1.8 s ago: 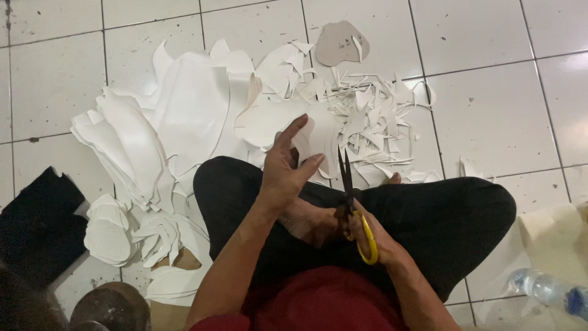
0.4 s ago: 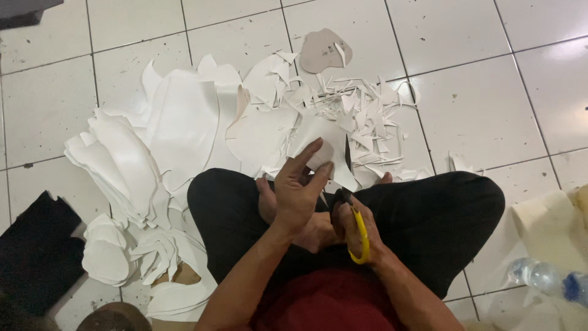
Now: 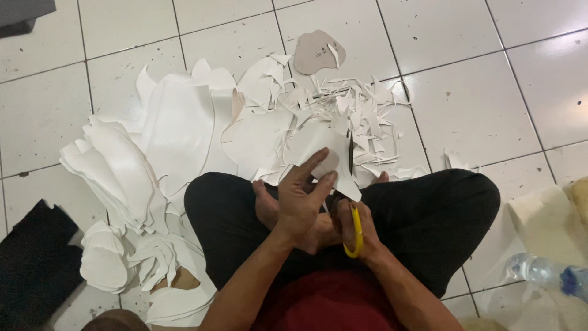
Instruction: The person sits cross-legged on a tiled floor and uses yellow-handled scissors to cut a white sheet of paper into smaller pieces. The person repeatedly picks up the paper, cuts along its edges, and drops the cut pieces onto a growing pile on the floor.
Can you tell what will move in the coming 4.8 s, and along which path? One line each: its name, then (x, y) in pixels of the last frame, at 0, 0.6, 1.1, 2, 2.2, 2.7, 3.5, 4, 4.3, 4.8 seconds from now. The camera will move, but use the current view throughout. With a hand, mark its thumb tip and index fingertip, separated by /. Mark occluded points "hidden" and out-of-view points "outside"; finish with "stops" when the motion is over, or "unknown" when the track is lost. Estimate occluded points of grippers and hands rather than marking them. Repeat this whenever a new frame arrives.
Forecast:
yellow-handled scissors: (352, 202) (354, 205) (339, 216) (345, 207) (340, 211) (343, 219) (343, 218) (342, 219) (345, 216) (341, 217)
white paper sheet: (323, 156) (311, 187) (283, 147) (308, 153) (302, 160) (308, 170) (312, 173) (316, 174) (322, 174) (316, 184)
left hand: (330, 176)/(321, 152) (307, 175)/(298, 145) (292, 164)/(269, 126) (320, 182)/(314, 149) (303, 170)/(298, 149) (303, 189)/(307, 146) (310, 180)/(308, 142) (319, 181)/(310, 143) (321, 180)/(313, 145) (309, 186)/(315, 152)
right hand: (334, 205)/(334, 224) (330, 214)/(335, 213) (331, 230)/(321, 222) (337, 211)/(322, 206) (332, 227)/(323, 219) (336, 227)/(331, 232) (329, 227)/(328, 234) (328, 224)/(327, 233) (332, 221)/(331, 232) (332, 229)/(325, 223)

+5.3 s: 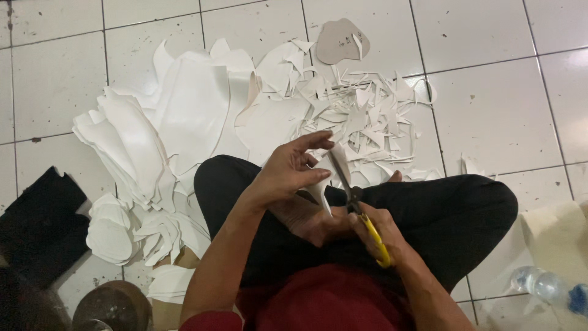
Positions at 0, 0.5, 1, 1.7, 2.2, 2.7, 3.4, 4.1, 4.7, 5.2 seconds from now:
yellow-handled scissors: (356, 208) (367, 197) (359, 204) (355, 205) (353, 202) (349, 206) (353, 204) stops
white paper sheet: (323, 177) (301, 115) (321, 150) (322, 148) (321, 146) (317, 146) (318, 148) stops
left hand: (327, 175)/(327, 134) (294, 124)/(279, 117) (325, 162)/(320, 142) (338, 165)/(328, 133) (338, 168)/(329, 132) (325, 167)/(320, 126) (326, 169)/(321, 131) (333, 169)/(326, 131) (335, 167)/(330, 135) (336, 165)/(333, 133)
right hand: (351, 222)/(352, 224) (359, 202)/(354, 212) (349, 213)/(345, 221) (347, 209)/(341, 215) (344, 208)/(340, 213) (343, 214)/(338, 221) (346, 207)/(339, 214) (348, 211)/(342, 215) (354, 206)/(347, 220) (347, 211)/(342, 218)

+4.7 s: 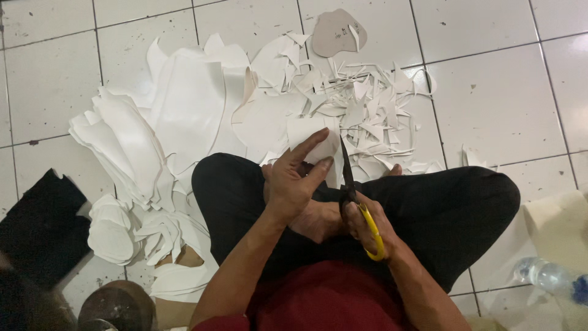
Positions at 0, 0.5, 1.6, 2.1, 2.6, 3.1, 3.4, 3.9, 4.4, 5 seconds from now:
white paper sheet: (317, 145) (317, 145) (316, 147) (314, 149) (322, 148) (323, 156) (315, 142) (324, 152) (329, 160) (327, 197)
left hand: (330, 163)/(324, 131) (332, 161)/(327, 129) (335, 162)/(325, 131) (325, 159)/(315, 128) (331, 163)/(321, 131) (323, 160)/(321, 134) (318, 163)/(317, 124) (326, 169)/(324, 129) (328, 164)/(331, 139) (332, 169)/(326, 139)
right hand: (352, 202)/(345, 216) (345, 207)/(340, 214) (346, 205)/(343, 214) (346, 208)/(336, 206) (345, 204)/(340, 206) (352, 205)/(350, 219) (348, 209)/(344, 214) (343, 215)/(340, 202) (350, 206)/(349, 215) (339, 214)/(344, 217)

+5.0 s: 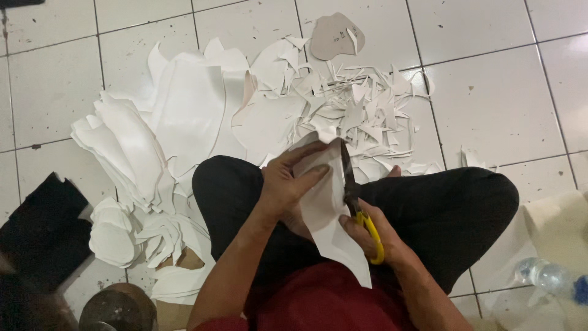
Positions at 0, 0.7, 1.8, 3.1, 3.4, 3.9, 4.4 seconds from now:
white paper sheet: (325, 198) (319, 176) (325, 171) (330, 185) (335, 185) (336, 184) (321, 184)
left hand: (330, 170)/(324, 140) (319, 158)/(316, 127) (332, 166)/(329, 135) (327, 161)/(329, 139) (333, 165)/(335, 142) (335, 165)/(333, 145) (330, 165)/(332, 147)
right hand: (338, 214)/(343, 218) (344, 219)/(340, 219) (347, 210)/(338, 212) (351, 210)/(338, 212) (355, 208)/(343, 206) (346, 203)/(336, 210) (346, 207)/(338, 211)

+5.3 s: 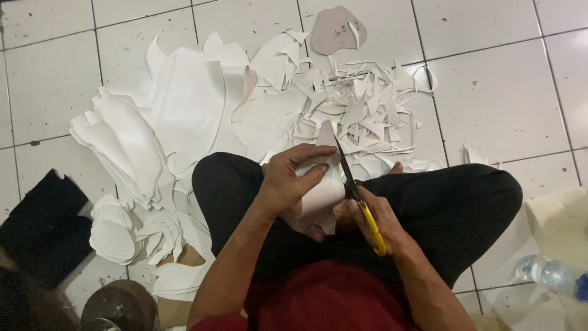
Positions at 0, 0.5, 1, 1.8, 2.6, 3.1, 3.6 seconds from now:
yellow-handled scissors: (356, 197) (356, 194) (355, 191) (358, 192) (358, 193) (359, 202) (362, 210)
white paper sheet: (321, 184) (325, 181) (325, 183) (328, 188) (328, 190) (301, 195) (298, 207)
left hand: (328, 163)/(332, 146) (332, 165)/(336, 147) (332, 169)/(331, 148) (332, 183)/(341, 157) (331, 184)/(342, 161) (305, 188)/(326, 167) (297, 196)/(324, 178)
right hand: (348, 201)/(344, 204) (348, 200)/(343, 210) (349, 201)/(343, 210) (350, 198)/(346, 206) (350, 198)/(348, 211) (354, 214)/(351, 214) (359, 218)/(364, 229)

